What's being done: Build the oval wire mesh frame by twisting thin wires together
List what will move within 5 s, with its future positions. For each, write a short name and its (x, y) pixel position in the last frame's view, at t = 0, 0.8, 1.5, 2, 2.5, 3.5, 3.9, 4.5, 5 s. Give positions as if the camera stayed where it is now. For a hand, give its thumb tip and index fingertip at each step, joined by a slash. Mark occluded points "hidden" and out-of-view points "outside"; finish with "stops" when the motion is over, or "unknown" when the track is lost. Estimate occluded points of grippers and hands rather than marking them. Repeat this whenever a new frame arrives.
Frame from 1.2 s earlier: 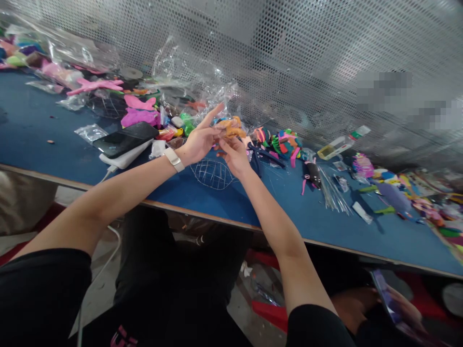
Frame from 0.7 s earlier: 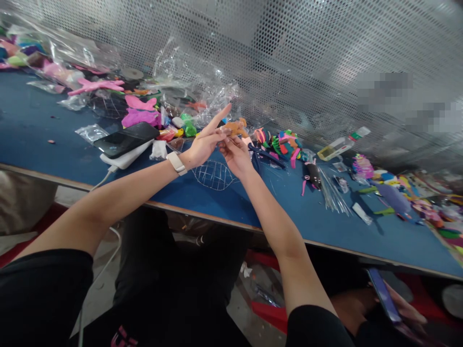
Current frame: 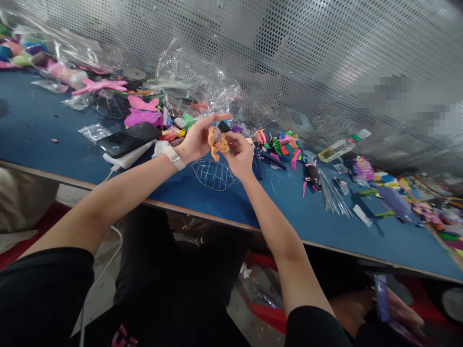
orange clay in clear plastic wrap: (218, 143) (221, 138) (231, 125) (234, 127) (236, 131) (241, 132) (237, 135) (243, 133) (247, 130)
left hand: (217, 110)/(229, 118) (215, 115)/(229, 118) (220, 120)/(232, 111) (222, 123)/(237, 113) (222, 125)/(236, 113) (213, 115)/(222, 107) (213, 115)/(222, 107) (207, 110)/(216, 104) (226, 130)/(231, 110)
right hand: (218, 146)/(222, 135) (222, 140)/(224, 138) (230, 133)/(238, 125) (239, 131)/(241, 129) (233, 139)/(230, 131) (244, 134)/(242, 129) (236, 137)/(237, 134) (251, 130)/(250, 131) (250, 130)/(246, 120)

